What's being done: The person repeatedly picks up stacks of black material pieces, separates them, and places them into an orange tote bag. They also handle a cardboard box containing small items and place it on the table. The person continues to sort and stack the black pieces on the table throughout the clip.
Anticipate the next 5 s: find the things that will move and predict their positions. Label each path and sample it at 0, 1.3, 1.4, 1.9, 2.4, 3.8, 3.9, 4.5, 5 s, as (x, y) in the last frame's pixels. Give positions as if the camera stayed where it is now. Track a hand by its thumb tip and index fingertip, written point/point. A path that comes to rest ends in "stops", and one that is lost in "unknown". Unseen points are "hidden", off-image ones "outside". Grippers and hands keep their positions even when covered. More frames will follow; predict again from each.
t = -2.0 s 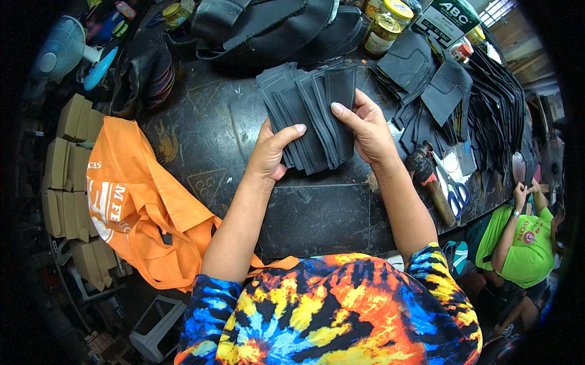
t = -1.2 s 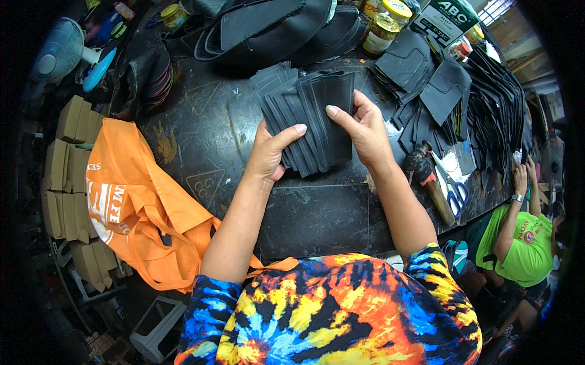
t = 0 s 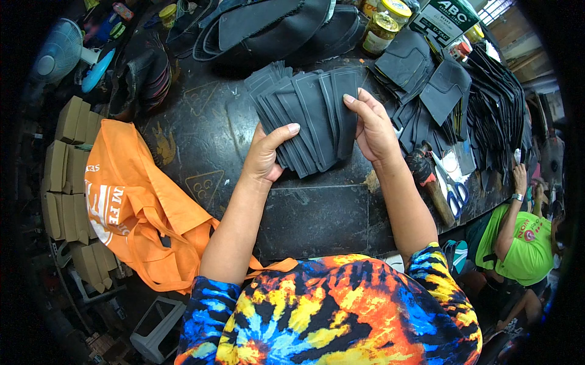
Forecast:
right hand: (346, 96)/(338, 90) (333, 106)/(333, 91) (333, 106)/(333, 90) (327, 110)/(326, 95) (321, 114)/(323, 97) (326, 112)/(322, 103) (326, 112)/(322, 104) (325, 108)/(319, 102) (332, 105)/(326, 96)

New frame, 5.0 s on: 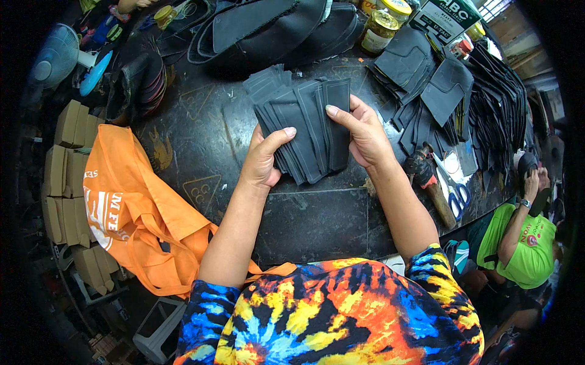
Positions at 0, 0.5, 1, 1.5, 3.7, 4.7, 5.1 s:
stack of black material pieces: (302, 124) (298, 126) (303, 125) (303, 127) (375, 88) (335, 144) (328, 136)
left hand: (292, 130)/(290, 108) (300, 130)/(291, 109) (298, 128)/(290, 108) (290, 126)/(294, 109) (333, 262)/(350, 219) (268, 126)/(262, 90) (260, 105)/(254, 78)
right hand: (330, 107)/(324, 97) (319, 118)/(315, 105) (333, 106)/(327, 97) (319, 117)/(314, 111) (373, 82)/(380, 61) (328, 155)/(309, 122) (317, 157)/(304, 114)

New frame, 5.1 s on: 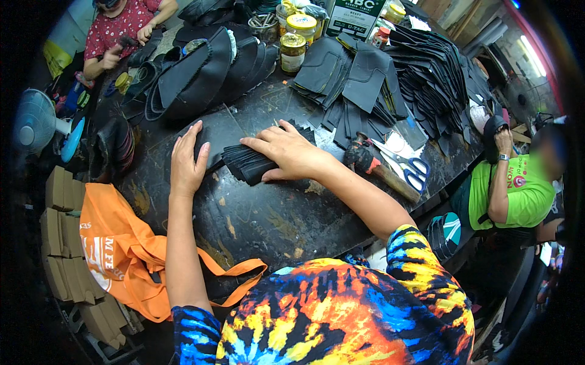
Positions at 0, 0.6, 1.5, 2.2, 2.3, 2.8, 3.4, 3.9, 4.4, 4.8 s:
stack of black material pieces: (267, 155) (278, 138) stops
left hand: (208, 144)/(200, 124) (206, 138)/(200, 124) (214, 148)/(209, 134) (216, 146)/(210, 133) (215, 145)/(210, 132) (216, 144)/(215, 132) (219, 145)/(216, 133) stops
right hand: (266, 176)/(244, 143) (246, 201)/(237, 182) (236, 237)/(237, 229) (239, 236)/(239, 229) stops

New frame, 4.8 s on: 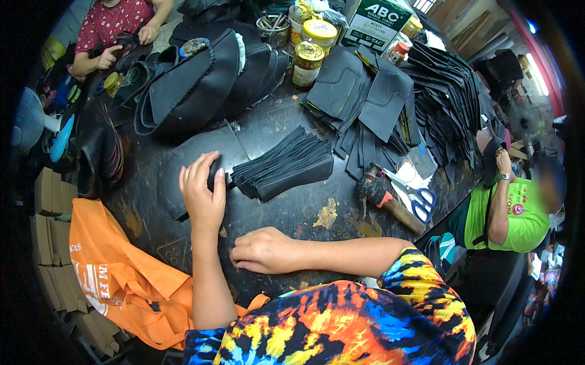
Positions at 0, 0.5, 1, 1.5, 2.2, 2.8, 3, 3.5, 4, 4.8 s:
right hand: (243, 267)/(242, 259) (240, 260)/(241, 249) (242, 259)/(240, 249) (242, 257)/(240, 250) (238, 259)/(238, 253) (242, 263)/(241, 254) (240, 261)/(236, 250) (245, 255)/(241, 239) (398, 132)/(390, 126) (389, 17)/(392, 17)

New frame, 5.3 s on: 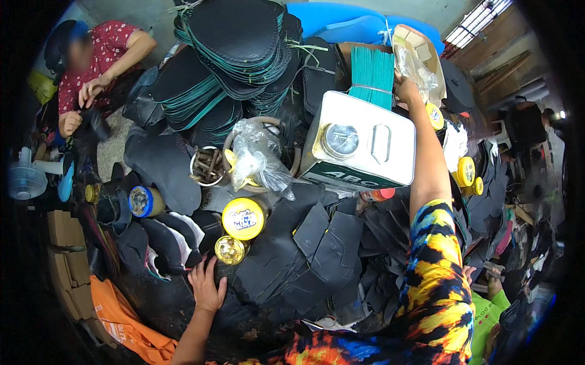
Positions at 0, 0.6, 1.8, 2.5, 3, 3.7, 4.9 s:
shallow cardboard box: (420, 66) (419, 65) (416, 86) (418, 93) (416, 93) (487, 100) (196, 270)
clear plastic bag of pattern pieces: (414, 68) (414, 68) (414, 68) (417, 95) (410, 86) hidden (177, 314)
left hand: (225, 279)/(213, 258) (225, 278)/(213, 257) (224, 272)/(214, 252) (220, 281)/(209, 260) (221, 280)/(210, 259) (227, 268)/(215, 250) (158, 330)/(142, 315)
right hand: (393, 88)/(399, 78) (405, 93)/(406, 91) (417, 108)/(420, 91) (436, 108)/(434, 107) (441, 109)/(438, 104) (497, 144)/(490, 134) (220, 329)/(216, 311)

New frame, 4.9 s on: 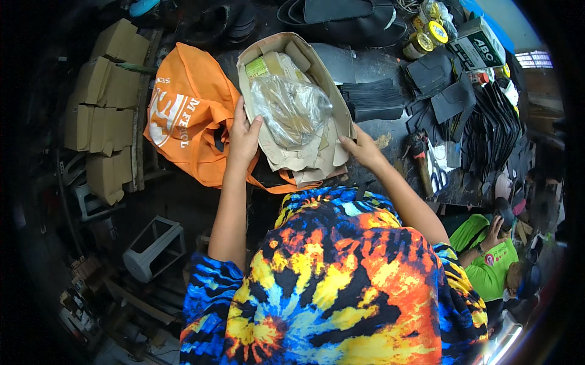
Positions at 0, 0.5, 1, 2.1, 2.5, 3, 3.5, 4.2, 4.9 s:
clear plastic bag of pattern pieces: (291, 109) (301, 110) (305, 120) (329, 112) (328, 110) (288, 112) (261, 104) (254, 103) (287, 96)
left hand: (260, 114)/(241, 96) (284, 101)/(279, 65) (287, 110)/(282, 94) (322, 136)/(292, 112) (335, 142)/(299, 104) (274, 123)/(271, 114) (239, 114)/(231, 107) (232, 115)/(223, 107) (265, 105)/(258, 97)
right hand: (340, 138)/(342, 119) (356, 125)/(355, 119) (326, 134)/(326, 97) (364, 125)/(361, 99) (357, 121)/(354, 114) (330, 134)/(322, 118) (367, 114)/(365, 96) (365, 119)/(364, 98) (358, 117)/(353, 101)

